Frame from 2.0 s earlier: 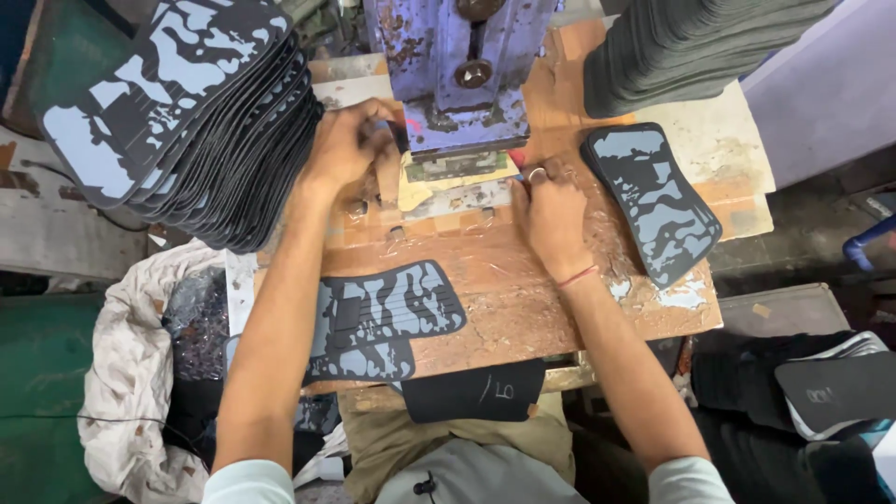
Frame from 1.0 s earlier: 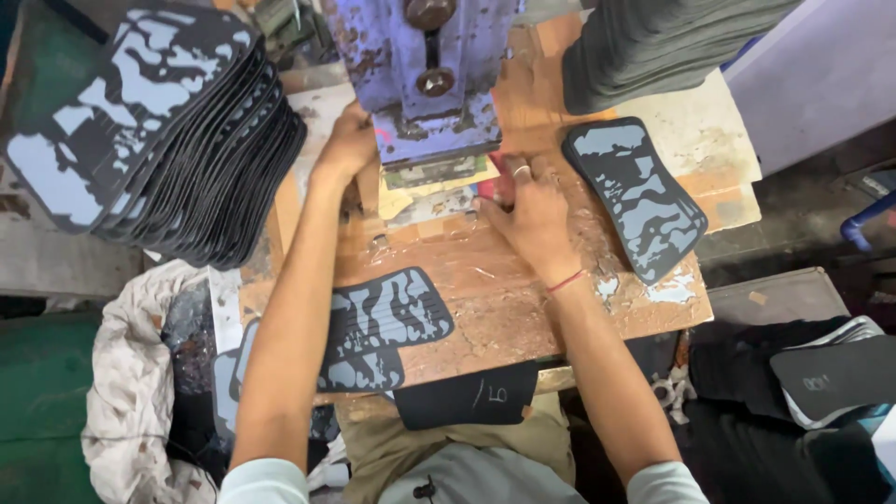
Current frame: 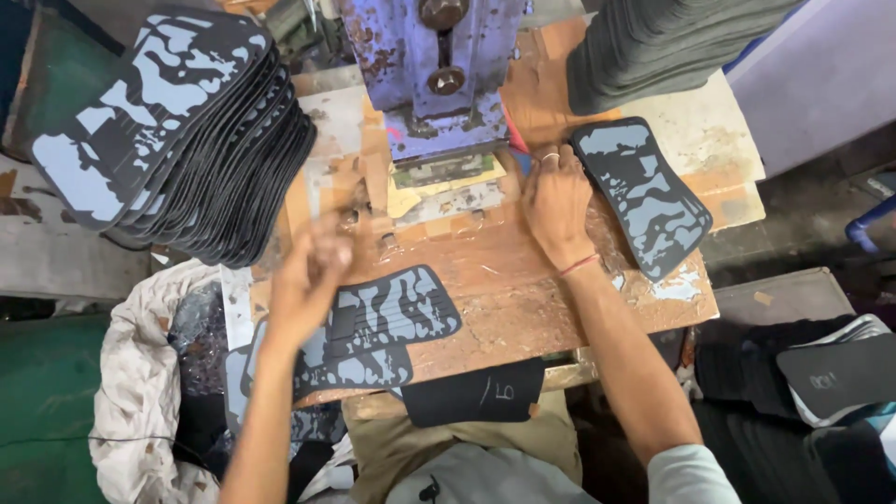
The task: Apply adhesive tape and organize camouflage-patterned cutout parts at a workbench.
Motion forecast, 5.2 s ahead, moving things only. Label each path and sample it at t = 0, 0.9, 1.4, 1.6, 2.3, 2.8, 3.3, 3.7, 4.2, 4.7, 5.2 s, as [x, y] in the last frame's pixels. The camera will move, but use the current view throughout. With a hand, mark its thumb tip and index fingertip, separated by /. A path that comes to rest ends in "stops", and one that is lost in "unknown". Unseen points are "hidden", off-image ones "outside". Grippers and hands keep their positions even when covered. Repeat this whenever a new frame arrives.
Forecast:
red sheet with blue backing: [518, 147] [554, 231] [572, 275] [577, 292] [547, 271] [542, 272] [543, 275] [550, 275] [590, 293] [568, 302] [576, 312]
used brown tape strip: hidden hidden [517, 305] [512, 311] [487, 299] [487, 299] [487, 299] [487, 299] [526, 286] [511, 287] [463, 255]
left hand: [347, 256]/[338, 218] [393, 278]/[367, 236] [422, 258]/[406, 214] [436, 245]/[414, 206] [389, 219]/[407, 197] [406, 218]/[409, 218] [407, 222]/[408, 210] [396, 222]/[392, 208] [450, 355]/[439, 294] [509, 373]/[508, 360] [433, 248]/[432, 242]

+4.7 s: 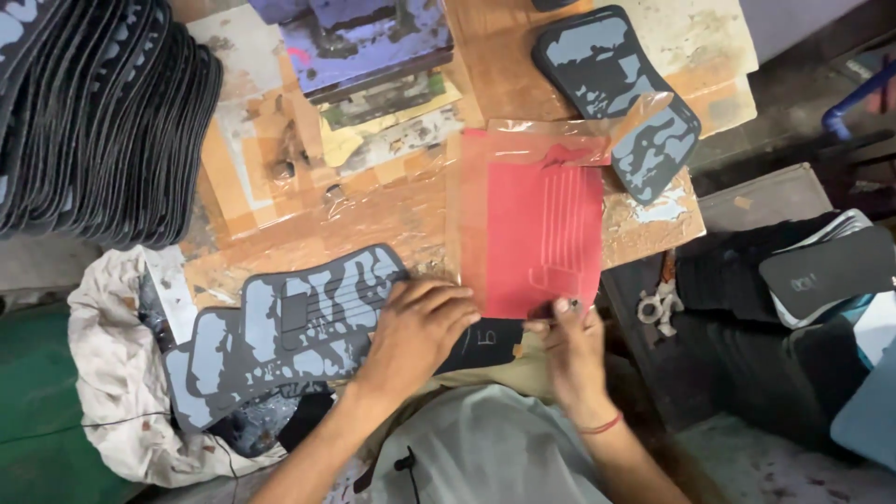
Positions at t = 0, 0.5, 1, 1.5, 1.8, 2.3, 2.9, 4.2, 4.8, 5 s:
red sheet with blue backing: [539, 235] [551, 243] [534, 289] [567, 282] [559, 254] [568, 258] [545, 267] [544, 246] stops
camouflage cutout piece: [620, 105] [620, 105] [620, 105] [620, 105] [620, 105] [620, 105] [475, 216] [390, 213] [362, 239] [362, 239]
camouflage cutout piece: [325, 301] [325, 301] [325, 301] [325, 301] [325, 301] [325, 301] [365, 274] [275, 274] stops
used brown tape strip: [472, 224] [410, 192] [292, 252] [323, 303] [317, 326] [325, 317] [418, 203] outside [437, 400] [446, 381]
left hand: [475, 322]/[473, 308] [369, 188]/[368, 180] [149, 213]/[157, 217] [346, 280]/[360, 285] [464, 338]/[469, 285] [460, 324]/[475, 312] [383, 164]/[381, 160] outside [406, 371]/[387, 354] [436, 411]/[432, 361]
right hand: [555, 308]/[546, 314] [532, 310]/[524, 330] [588, 317]/[593, 319] [598, 286]/[624, 284] [573, 299]/[595, 289] [489, 350]/[503, 318] [505, 349]/[507, 350] [344, 290]/[334, 268] [434, 350]/[409, 312] [446, 406]/[434, 382]

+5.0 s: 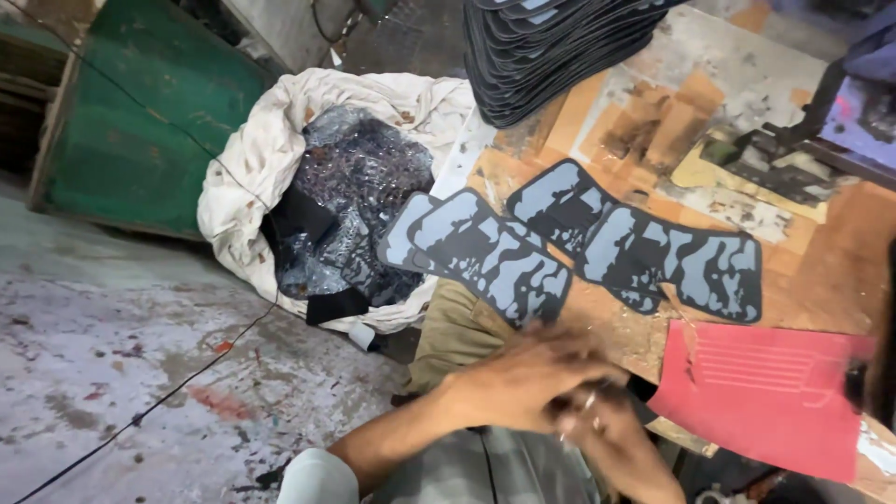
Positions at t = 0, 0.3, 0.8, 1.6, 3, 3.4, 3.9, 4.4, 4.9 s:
red sheet with blue backing: [763, 395] [763, 395] [763, 395] [763, 395] [763, 395] [763, 395] [763, 395] [813, 396] [796, 381]
camouflage cutout piece: [669, 263] [669, 263] [669, 263] [669, 263] [767, 338] [611, 268] [580, 211] [572, 200] [572, 200]
left hand: [573, 417]/[617, 381] [526, 413]/[569, 349] [684, 346]/[714, 295] [628, 340]/[673, 315] outside [471, 206]/[485, 187] [275, 235]/[281, 232] [281, 239]/[299, 248] [674, 315]/[710, 285]
right hand: [566, 416]/[556, 387] [683, 442]/[666, 432] [677, 384]/[701, 328] [705, 381]/[771, 308] [852, 398]/[867, 387] [668, 313]/[684, 289] [628, 275]/[665, 237] [715, 361]/[744, 337] [689, 348]/[728, 316]

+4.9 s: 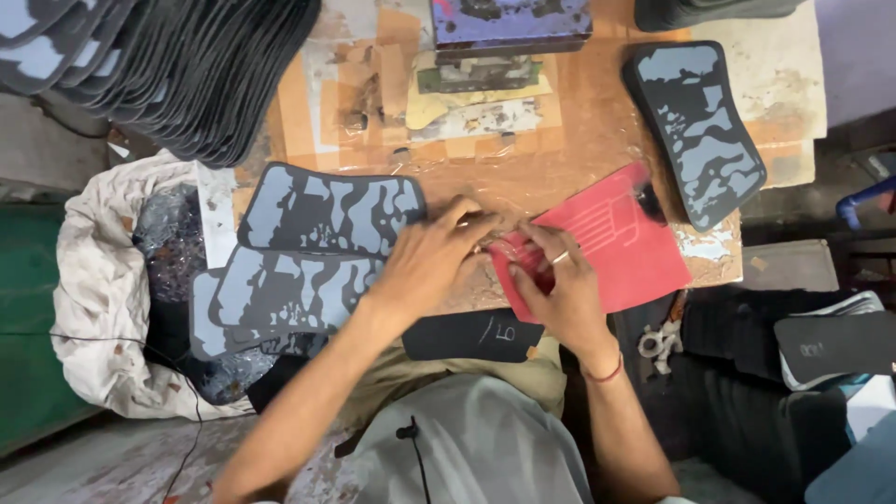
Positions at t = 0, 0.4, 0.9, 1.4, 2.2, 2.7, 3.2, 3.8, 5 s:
red sheet with blue backing: [599, 249] [605, 241] [598, 253] [551, 271] [560, 265] [560, 265] [560, 265] [560, 265] [454, 119]
left hand: [481, 252]/[492, 211] [488, 229]/[487, 226] [501, 228]/[483, 228] [477, 236]/[462, 235] [448, 246]/[482, 236] [462, 258]/[491, 227] [417, 254]/[433, 247] [314, 248]/[294, 223] [386, 70]/[364, 8]
right hand: [516, 269]/[525, 227] [510, 278]/[526, 235] [498, 240]/[507, 225] [539, 244]/[534, 235] [474, 270]/[470, 247] [481, 297]/[485, 263] [778, 326]/[794, 311] [673, 273]/[694, 261] [567, 95]/[565, 87]

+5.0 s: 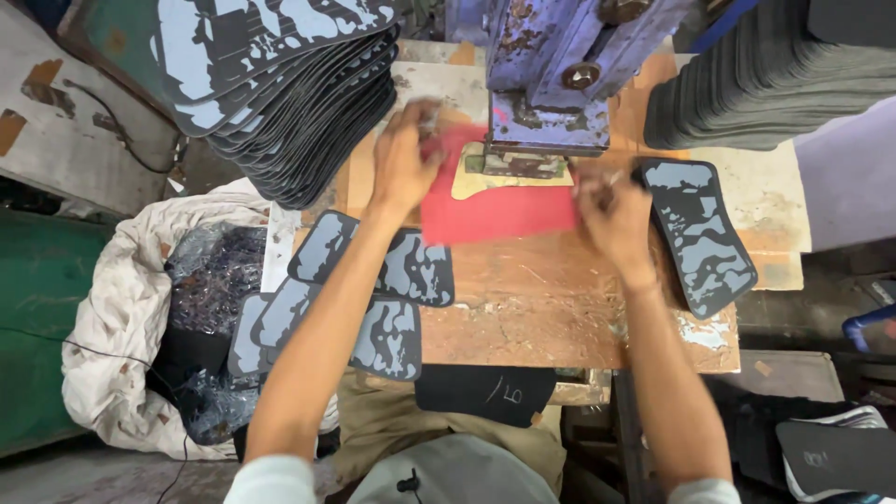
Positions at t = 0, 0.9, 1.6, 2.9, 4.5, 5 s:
red sheet with blue backing: [493, 196] [494, 163] [493, 167] stops
brown tape roll: hidden hidden hidden outside hidden [767, 194]
left hand: [442, 153]/[434, 108] [465, 126]/[453, 79] [464, 129]/[454, 81] [526, 199]/outside unknown
right hand: [587, 188]/[585, 182] [587, 170]/[600, 171] [586, 174]/[597, 162] outside unknown

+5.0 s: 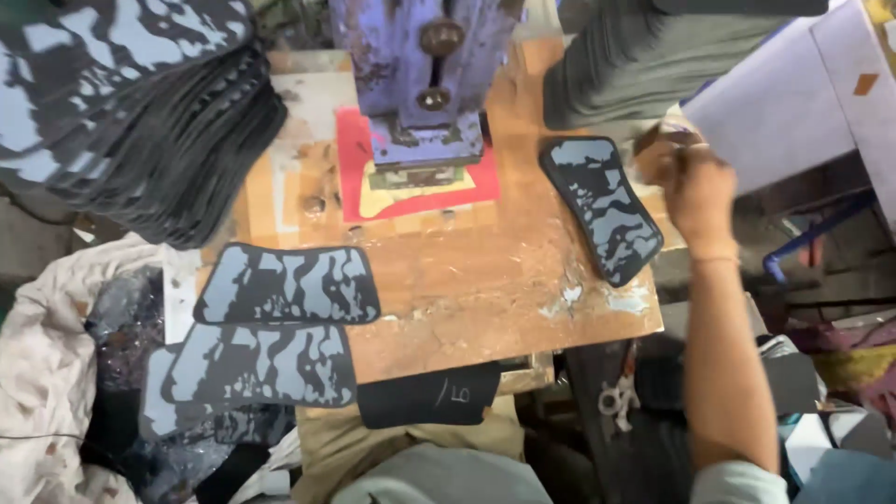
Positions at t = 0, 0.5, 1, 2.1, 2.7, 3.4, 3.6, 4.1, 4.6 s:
brown tape roll: [666, 151] [671, 143] [671, 143] [671, 143] [671, 143] [671, 143] [671, 143] [703, 147] [453, 289]
right hand: [667, 165]/[675, 160] [633, 340]/[685, 290] [514, 150]/[513, 138] [502, 177]/[509, 162] [504, 265]/[502, 219] [478, 241]/[482, 193] [509, 283]/[505, 246] [681, 187]/[709, 176] [473, 343]/[487, 311]

